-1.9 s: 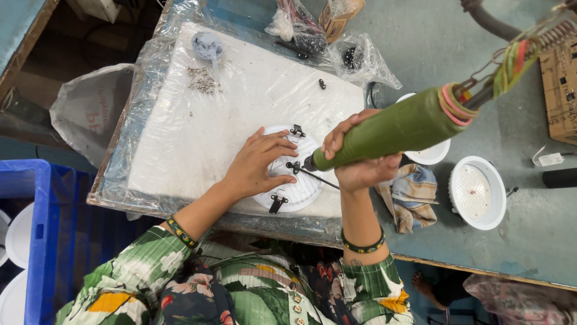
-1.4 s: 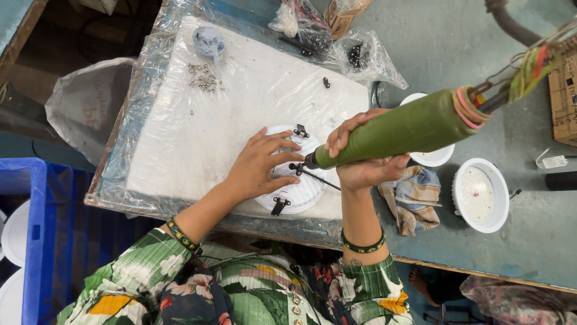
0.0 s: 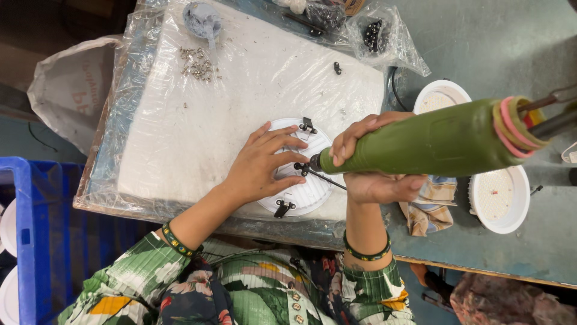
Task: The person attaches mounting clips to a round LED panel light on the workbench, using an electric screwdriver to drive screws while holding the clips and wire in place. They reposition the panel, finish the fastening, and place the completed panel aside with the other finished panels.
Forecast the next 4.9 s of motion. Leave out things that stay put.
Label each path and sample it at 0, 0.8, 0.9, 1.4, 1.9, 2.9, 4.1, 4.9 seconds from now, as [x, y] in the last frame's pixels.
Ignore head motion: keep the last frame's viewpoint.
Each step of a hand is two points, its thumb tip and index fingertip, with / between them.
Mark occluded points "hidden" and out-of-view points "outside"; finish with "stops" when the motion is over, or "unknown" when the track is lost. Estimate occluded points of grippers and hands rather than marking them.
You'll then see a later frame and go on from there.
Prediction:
green electric screwdriver: [424, 143] [424, 167] [422, 166] [411, 141] [383, 143] hidden [444, 132] [471, 122]
small black cable clamp: [305, 169] [305, 169] [305, 169] [305, 169] [305, 169] [294, 171] [252, 150] [260, 159]
left hand: [303, 182]/[304, 164] [301, 183]/[305, 164] [301, 183]/[305, 164] [297, 182]/[300, 164] [296, 183]/[297, 164] [288, 175]/[292, 161] [251, 146]/[249, 142] [252, 142]/[246, 133]
right hand: [425, 191]/[377, 129] [429, 213]/[378, 148] [424, 215]/[377, 148] [413, 184]/[364, 131] [402, 182]/[351, 126] unknown

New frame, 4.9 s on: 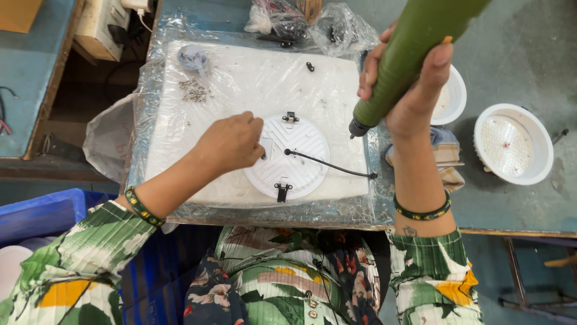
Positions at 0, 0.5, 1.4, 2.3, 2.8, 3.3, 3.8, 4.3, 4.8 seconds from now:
green electric screwdriver: [408, 50] [398, 51] [432, 54] [469, 94] [430, 94] [431, 102] [417, 106] [404, 95] [399, 95]
small black cable clamp: [310, 67] [310, 67] [310, 67] [314, 63] [287, 148] [286, 152] stops
left hand: [254, 141]/[247, 135] [266, 126]/[266, 124] [123, 117]/[113, 113] [319, 62]/[321, 54] [286, 146]/[291, 139] [286, 159]/[287, 149] [287, 158]/[290, 147] [284, 155]/[286, 150] [285, 157]/[281, 153]
right hand: [453, 58]/[386, 47] [442, 58]/[378, 48] [473, 75]/[403, 76] [495, 125]/[425, 100] [456, 118]/[389, 98] [457, 129]/[390, 107] [440, 134]/[376, 111] [430, 121]/[365, 103] [424, 121]/[360, 103]

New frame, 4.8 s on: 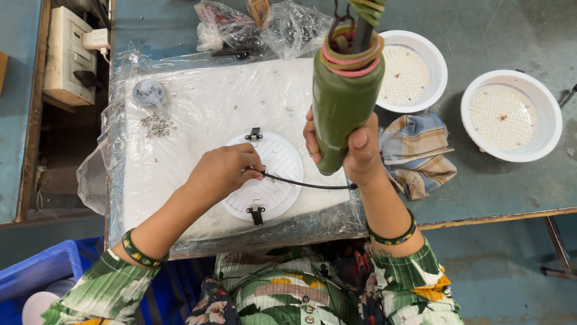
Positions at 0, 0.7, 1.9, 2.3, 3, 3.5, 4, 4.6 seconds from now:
green electric screwdriver: [343, 107] [346, 105] [322, 85] [337, 86] [324, 96] [315, 95] [305, 98] [305, 97]
left hand: [261, 176]/[257, 172] [268, 172]/[262, 167] [255, 176]/[266, 166] [263, 182]/[266, 169] [264, 178]/[262, 172] [269, 178]/[261, 172] [274, 182]/[268, 168] [277, 182]/[270, 168]
right hand: [367, 139]/[312, 117] [368, 139]/[312, 117] [330, 124]/[288, 100] [346, 122]/[303, 97] [334, 136]/[294, 104] [327, 136]/[286, 107] [317, 125]/[276, 106] [315, 121]/[276, 104]

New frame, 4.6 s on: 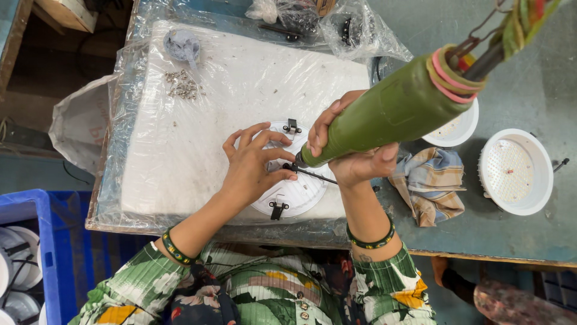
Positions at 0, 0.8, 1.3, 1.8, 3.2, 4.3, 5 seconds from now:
green electric screwdriver: [383, 116] [366, 106] [398, 105] [390, 110] [395, 127] [388, 94] [395, 35]
left hand: [295, 181]/[291, 165] [297, 181]/[292, 167] [294, 179]/[295, 163] [292, 177]/[297, 163] [297, 178]/[297, 163] [285, 168]/[287, 150] [284, 222]/[291, 184]
right hand: [396, 146]/[340, 110] [363, 142]/[324, 106] [401, 148]/[343, 112] [396, 153]/[336, 120] [396, 167]/[334, 125] [333, 126]/[350, 114] [347, 70]/[369, 35]

